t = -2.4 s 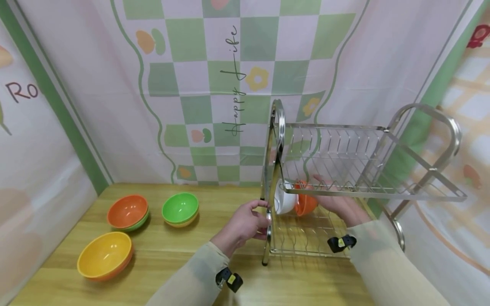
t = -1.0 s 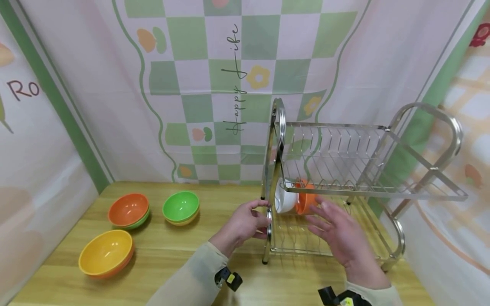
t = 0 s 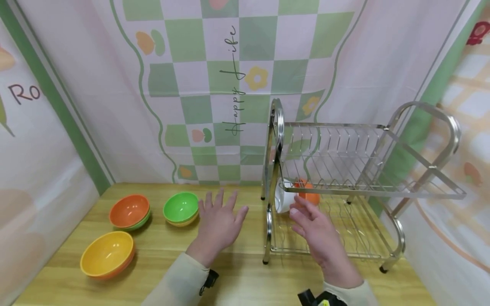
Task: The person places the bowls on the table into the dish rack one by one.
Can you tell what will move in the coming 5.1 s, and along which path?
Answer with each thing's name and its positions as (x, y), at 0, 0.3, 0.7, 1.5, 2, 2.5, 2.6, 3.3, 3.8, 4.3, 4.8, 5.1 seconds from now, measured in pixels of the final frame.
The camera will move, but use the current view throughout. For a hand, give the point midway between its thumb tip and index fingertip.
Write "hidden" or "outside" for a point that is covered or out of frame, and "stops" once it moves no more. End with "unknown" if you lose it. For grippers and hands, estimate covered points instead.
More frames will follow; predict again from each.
left hand: (253, 197) (243, 199) (235, 202) (234, 206) (233, 207) (231, 208) (227, 208) (129, 206) (106, 237) (107, 244) (107, 250) (104, 250)
right hand: (303, 202) (291, 203) (281, 204) (277, 208) stops

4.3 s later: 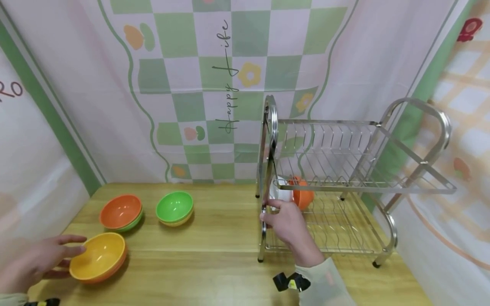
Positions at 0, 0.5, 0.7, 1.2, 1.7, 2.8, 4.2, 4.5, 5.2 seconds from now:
yellow plastic bowl: (98, 256) (98, 256) (98, 256) (99, 255) (99, 253) hidden (193, 232) (199, 230) (205, 232)
right hand: (272, 209) (272, 209) (272, 209) (272, 209) (272, 209) (272, 209) (272, 208) (272, 207) (273, 220)

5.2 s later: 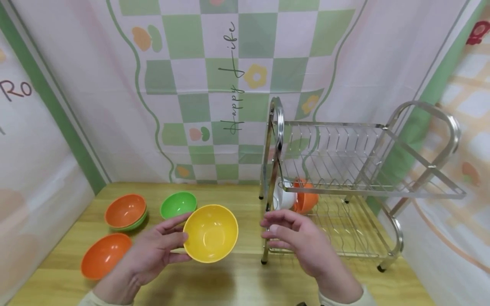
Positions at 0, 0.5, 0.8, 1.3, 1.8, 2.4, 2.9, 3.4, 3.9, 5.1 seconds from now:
yellow plastic bowl: (211, 233) (224, 238) (227, 239) (232, 240) (233, 241) (234, 238) (237, 238) (243, 238) (254, 234) (326, 222)
left hand: (203, 224) (214, 227) (218, 228) (223, 229) (224, 229) (225, 227) (228, 227) (233, 227) (236, 220) (267, 212)
right hand: (277, 222) (267, 222) (266, 223) (265, 223) (264, 222) (264, 222) (268, 225) (273, 224) (286, 221) (359, 213)

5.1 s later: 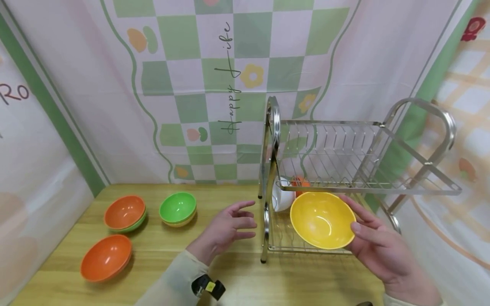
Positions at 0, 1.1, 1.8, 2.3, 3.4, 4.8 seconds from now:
yellow plastic bowl: (323, 220) (350, 210) (349, 204) (342, 201) (332, 198) (324, 198)
left hand: (265, 211) (278, 210) stops
right hand: (356, 211) (384, 208) (375, 198) (360, 193) (340, 187) (331, 188)

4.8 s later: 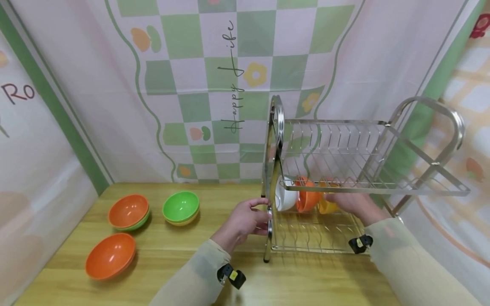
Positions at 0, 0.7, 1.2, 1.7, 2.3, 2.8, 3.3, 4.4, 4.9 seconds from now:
left hand: (282, 208) (282, 210) (283, 213) (283, 212) (283, 212) (283, 211) (283, 211) (283, 211) (265, 204)
right hand: (335, 188) (335, 188) (335, 190) (334, 189) (340, 186) (349, 187) (356, 195) (325, 204) (312, 206)

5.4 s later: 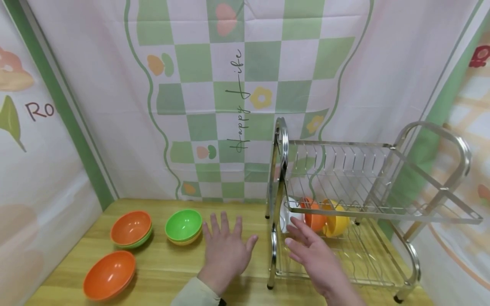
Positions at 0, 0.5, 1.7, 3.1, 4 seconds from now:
right hand: (297, 226) (285, 227) (282, 233) stops

